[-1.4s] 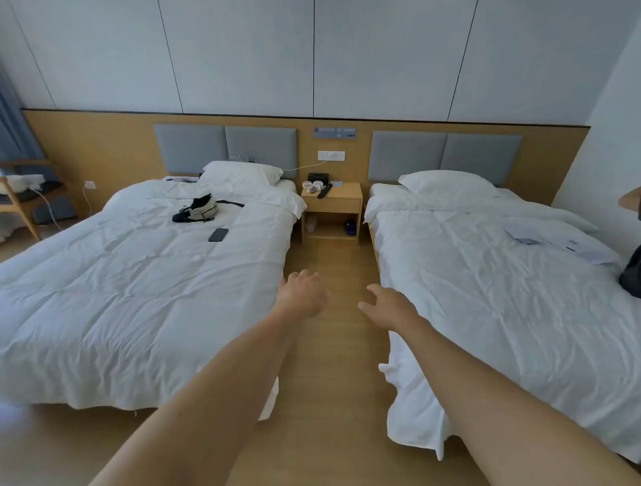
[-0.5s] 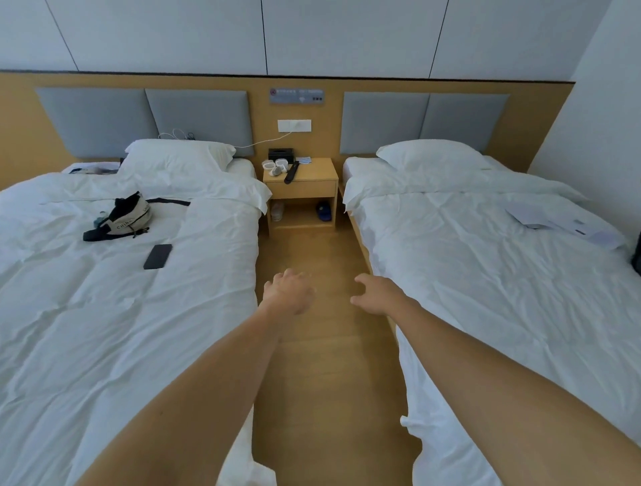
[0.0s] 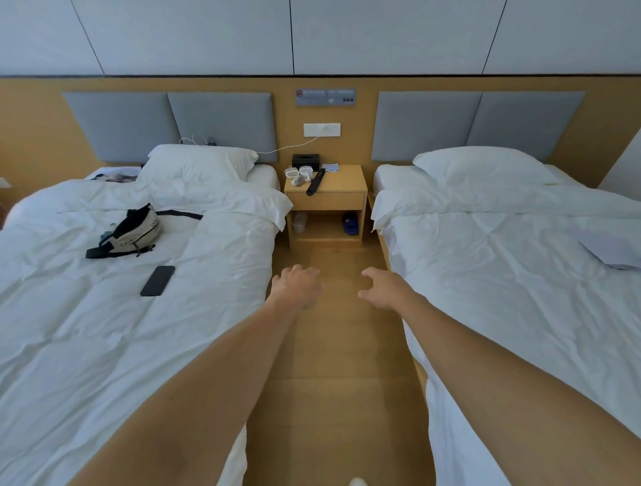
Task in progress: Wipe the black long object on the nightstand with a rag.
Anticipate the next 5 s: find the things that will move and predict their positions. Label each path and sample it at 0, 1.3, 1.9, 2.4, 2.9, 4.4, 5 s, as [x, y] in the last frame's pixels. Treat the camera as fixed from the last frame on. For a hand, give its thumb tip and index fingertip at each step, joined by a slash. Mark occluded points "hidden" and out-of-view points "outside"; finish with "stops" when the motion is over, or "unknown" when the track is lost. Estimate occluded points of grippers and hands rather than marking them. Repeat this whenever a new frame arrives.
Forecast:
left hand: [317, 283]/[313, 272] [319, 170]/[317, 168] [311, 154]/[307, 155] [319, 144]/[315, 144] [319, 142]/[316, 145] [317, 165]/[315, 167] [319, 162]/[317, 165]
right hand: [360, 290]/[363, 268] [339, 172]/[344, 168] [327, 155]/[330, 153] [334, 148]/[336, 147] [330, 142]/[334, 142] [335, 173]/[333, 169] [335, 167]/[336, 166]

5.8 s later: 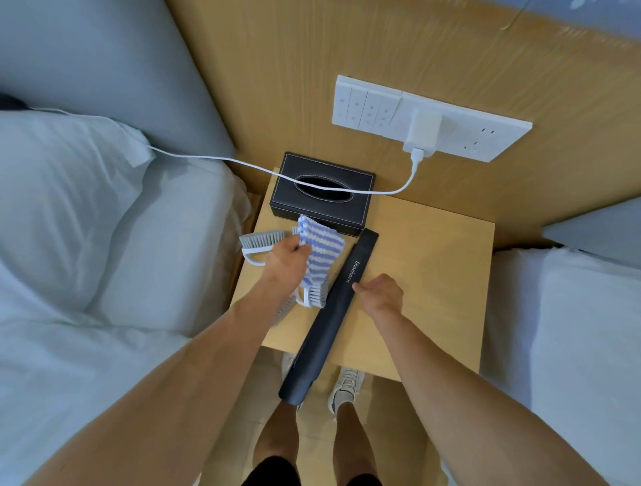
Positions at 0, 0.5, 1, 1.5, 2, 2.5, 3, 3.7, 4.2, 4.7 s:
blue and white striped rag: [319, 251] [318, 252] [385, 239] outside [618, 147] outside hidden outside [558, 54] [434, 60]
long black shoehorn: [334, 311] [338, 309] [412, 288] [545, 259] [616, 265] outside outside outside outside outside
left hand: [304, 243]/[307, 250] [307, 248]/[306, 252] [379, 242]/[373, 233] [580, 188]/outside [601, 146]/outside outside unknown
right hand: [355, 284]/[367, 288] [353, 296]/[360, 295] [424, 283]/[426, 274] [575, 235]/[583, 182] [627, 241]/[640, 152] outside outside outside outside outside

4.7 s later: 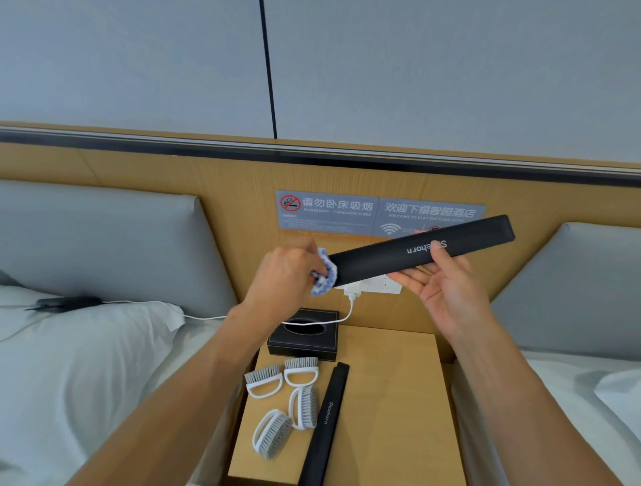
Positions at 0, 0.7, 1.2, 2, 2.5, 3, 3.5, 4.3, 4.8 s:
blue and white striped rag: [324, 273] [369, 267] [381, 278] [353, 299] [351, 301] [375, 254] [378, 220] [370, 202] [377, 275]
long black shoehorn: [386, 258] [397, 277] [391, 276] [415, 248] [402, 241] [373, 284] [374, 275] [368, 308] [417, 358]
left hand: [313, 270]/[314, 283] [354, 268]/[373, 265] [370, 278]/[383, 278] [347, 313]/[354, 306] [350, 314]/[353, 303] [375, 263]/[378, 252] [383, 225]/[382, 217] [371, 195]/[369, 193] [378, 272]/[376, 271]
right hand: [429, 245]/[419, 238] [405, 270]/[408, 264] [408, 261]/[392, 261] [443, 225]/[433, 222] [423, 218]/[415, 213] [413, 211]/[366, 241] [379, 279]/[369, 249] [374, 296]/[365, 263] [406, 344]/[415, 329]

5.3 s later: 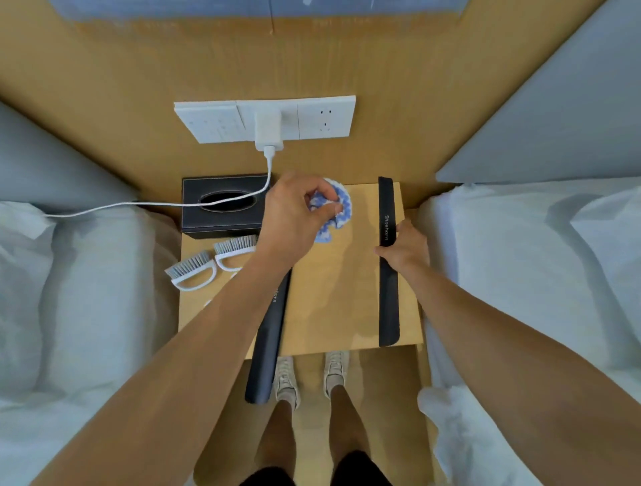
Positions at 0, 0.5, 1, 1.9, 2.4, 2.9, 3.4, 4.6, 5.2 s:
blue and white striped rag: [333, 208] [321, 234] [264, 247] [221, 264] [225, 235] [326, 115] outside outside [129, 50]
long black shoehorn: [271, 323] [271, 323] [271, 323] [274, 313] [318, 262] [308, 203] hidden hidden hidden
left hand: [334, 209]/[332, 204] [325, 234]/[322, 228] [264, 247]/[264, 242] [218, 267]/[215, 261] [219, 239]/[213, 226] [288, 105]/[329, 30] outside outside [111, 78]/[132, 54]
right hand: [373, 249]/[393, 233] [378, 250]/[397, 236] [319, 263]/[322, 259] [299, 283]/[298, 279] [352, 222]/[346, 219] [394, 92]/[365, 94] outside outside outside

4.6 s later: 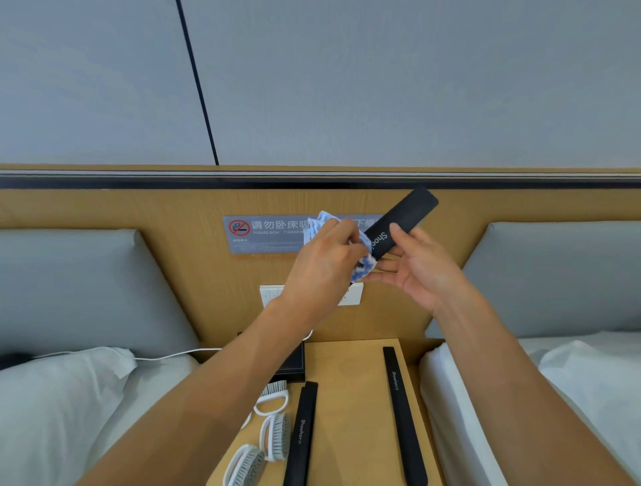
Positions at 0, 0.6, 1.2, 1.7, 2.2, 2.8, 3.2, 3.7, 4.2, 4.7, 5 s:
blue and white striped rag: [351, 246] [295, 278] [283, 265] [329, 255] [316, 255] [315, 238] [327, 204] [333, 197] [331, 191] [347, 177] [348, 212]
long black shoehorn: [356, 259] [361, 252] [343, 244] [341, 250] [358, 278] [348, 306] [331, 298] [327, 292] [341, 287] [334, 262] [324, 259]
left hand: [351, 266]/[357, 260] [286, 286]/[296, 279] [279, 269]/[288, 268] [323, 250]/[332, 247] [317, 251]/[322, 243] [311, 232]/[315, 224] [319, 199]/[326, 187] [328, 191]/[328, 172] [320, 190]/[327, 174] [337, 172]/[347, 155] [347, 210]/[353, 198]
right hand: [387, 227]/[374, 226] [421, 220]/[411, 219] [403, 215]/[394, 213] [363, 230]/[350, 217] [363, 234]/[366, 227] [346, 254]/[339, 249] [328, 275]/[322, 234] [329, 270]/[332, 229] [343, 271]/[334, 238] [336, 246]/[332, 215] [343, 252]/[334, 220]

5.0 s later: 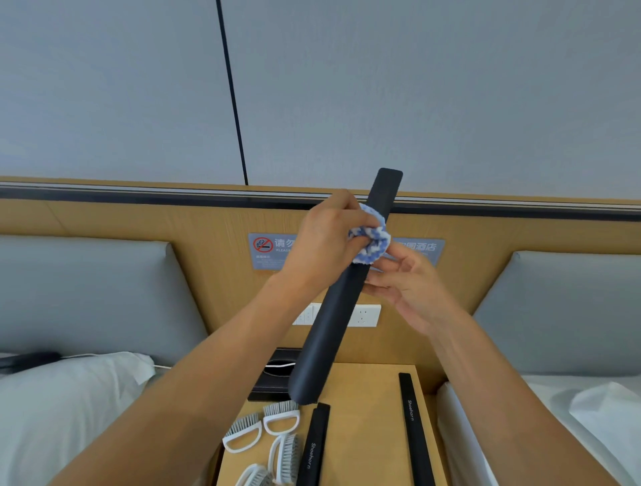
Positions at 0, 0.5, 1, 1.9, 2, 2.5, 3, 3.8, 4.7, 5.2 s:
blue and white striped rag: [371, 236] [369, 264] [352, 283] [321, 315] [333, 313] [368, 286] [379, 321] [373, 389] [355, 416] [337, 409]
long black shoehorn: [348, 284] [354, 288] [364, 271] [374, 258] [376, 259] [354, 297] [372, 333] [406, 425] [397, 438] [395, 439]
left hand: [370, 235]/[376, 224] [368, 268]/[377, 259] [350, 293]/[361, 287] [317, 329]/[330, 318] [328, 322]/[338, 311] [363, 281]/[368, 269] [374, 314]/[384, 304] [368, 384]/[373, 374] [346, 415]/[352, 403] [330, 406]/[335, 395]
right hand: [364, 275]/[356, 243] [388, 237]/[374, 242] [402, 224]/[389, 227] [425, 208]/[415, 208] [417, 212]/[407, 214] [383, 252]/[368, 254] [391, 306]/[385, 291] [394, 388]/[411, 389] [387, 409]/[395, 411] [376, 414]/[387, 409]

